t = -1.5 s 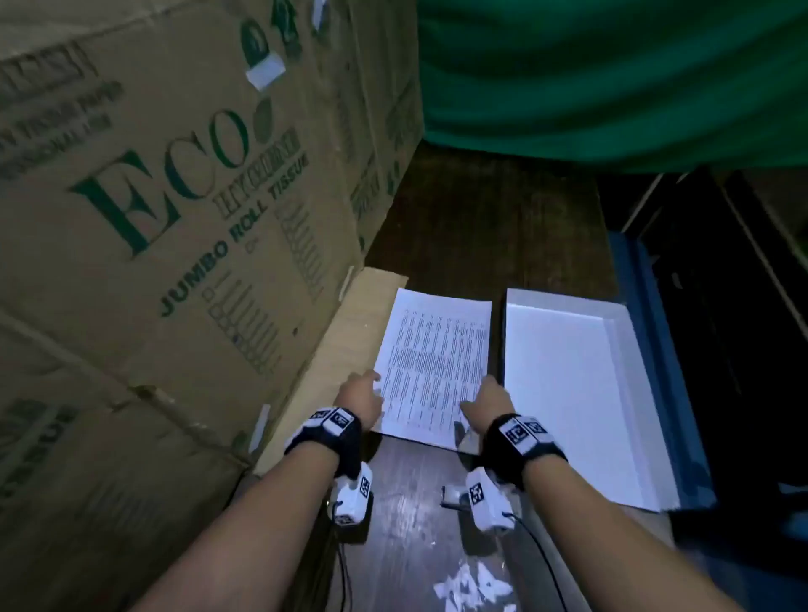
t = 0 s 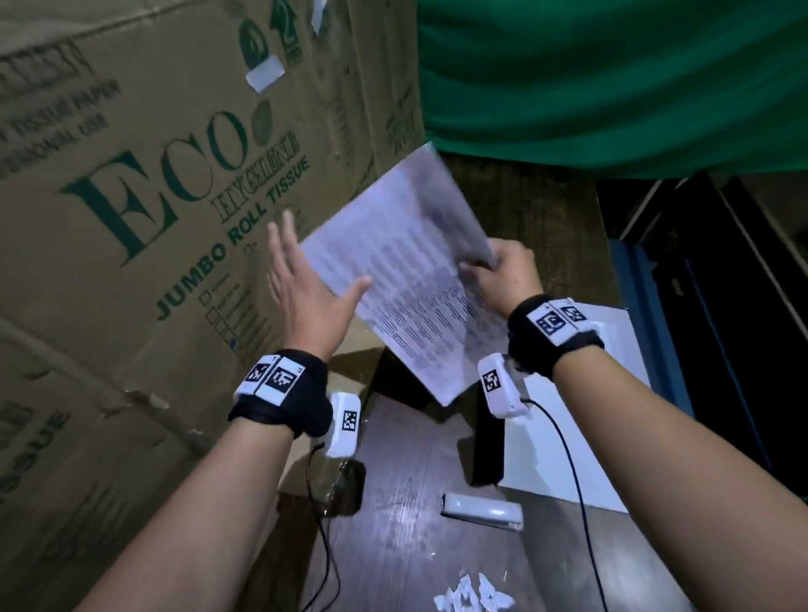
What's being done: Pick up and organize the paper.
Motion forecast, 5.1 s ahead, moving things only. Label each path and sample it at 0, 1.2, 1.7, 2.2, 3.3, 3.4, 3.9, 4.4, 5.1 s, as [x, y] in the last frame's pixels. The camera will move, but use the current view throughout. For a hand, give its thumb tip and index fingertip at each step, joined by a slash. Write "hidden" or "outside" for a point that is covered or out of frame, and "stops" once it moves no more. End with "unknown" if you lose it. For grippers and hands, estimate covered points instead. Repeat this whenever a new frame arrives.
stack of printed paper sheets: [407, 271] [383, 297] [429, 334] [409, 340] [413, 327] [410, 333] [429, 323] [429, 346] [392, 347]
white stapler: [482, 511] [482, 511] [482, 511] [482, 511] [482, 511] [482, 511] [482, 511] [482, 511] [454, 503]
left hand: [368, 275]/[293, 213] [370, 321]/[347, 326] [347, 368]/[350, 358] [326, 353]/[320, 344] [366, 313]/[325, 257] [377, 298]/[382, 266] [371, 301]/[371, 301] [369, 340]/[377, 332] [335, 308]/[336, 291]
right hand: [470, 267]/[458, 261] [474, 337]/[475, 348] [521, 333]/[516, 332] [489, 342]/[486, 344] [473, 287]/[461, 296] [456, 290]/[444, 301] [473, 315]/[471, 307] [464, 358]/[466, 348] [452, 511]/[459, 482]

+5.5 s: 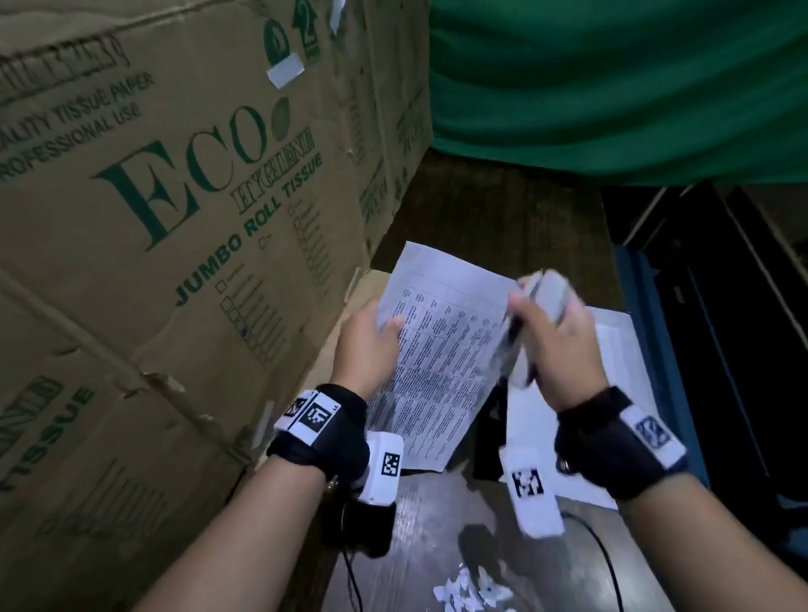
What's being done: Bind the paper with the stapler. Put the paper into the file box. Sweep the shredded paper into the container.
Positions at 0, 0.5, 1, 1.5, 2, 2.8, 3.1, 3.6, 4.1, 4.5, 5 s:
stack of printed paper sheets: [436, 353] [464, 374] [475, 378] [426, 375] [362, 335] [596, 364] [579, 393] [573, 396] stops
white stapler: [533, 322] [529, 239] [525, 232] [541, 273] [439, 501] hidden hidden hidden [468, 507] stops
pile of shredded paper scraps: [472, 591] [472, 591] [472, 591] [472, 591] [472, 591] [472, 591] [472, 591] [472, 591] [472, 591] [478, 597] outside
left hand: [396, 315]/[403, 302] [452, 331]/[452, 327] [454, 340]/[452, 337] [379, 328]/[382, 316] [310, 299]/[311, 276] [535, 408]/[543, 397] [533, 409]/[532, 384] [525, 414]/[527, 421] outside/[412, 559] outside/[458, 601] [407, 584]/[419, 565]
right hand: [509, 291]/[516, 290] [522, 188]/[530, 197] [518, 183]/[515, 200] [569, 221]/[568, 227] [441, 512]/[440, 465] [659, 436]/[648, 432] [638, 447]/[644, 437] [625, 475]/[644, 429] outside/[512, 557] outside/[506, 607] [440, 604]/[433, 549]

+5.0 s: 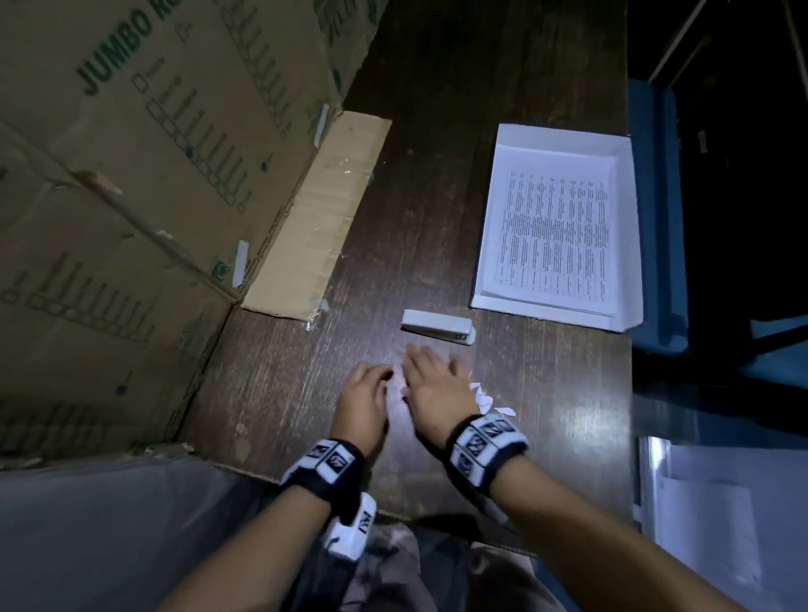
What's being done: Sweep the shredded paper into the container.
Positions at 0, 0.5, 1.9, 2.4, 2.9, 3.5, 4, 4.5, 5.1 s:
pile of shredded paper scraps: [486, 401] [467, 405] [503, 396] [503, 396] [503, 396] [546, 392] [634, 410] hidden hidden
translucent white plastic container: hidden hidden [618, 414] [560, 417] [577, 416] [648, 424] [649, 430] stops
left hand: [380, 382]/[391, 370] [465, 421]/[452, 365] [546, 431]/[488, 358] [522, 434]/[469, 378] [503, 434]/[464, 363] [572, 409]/[517, 350] [646, 423]/[613, 369] [606, 428]/[584, 366] [602, 467]/[537, 386]
right hand: [408, 394]/[404, 357] [468, 408]/[476, 368] [702, 425]/[697, 418] [589, 434]/[598, 437] [619, 438]/[614, 436] [695, 455]/[690, 459] [694, 460]/[689, 466] [685, 465]/[684, 473] [683, 462]/[681, 469]

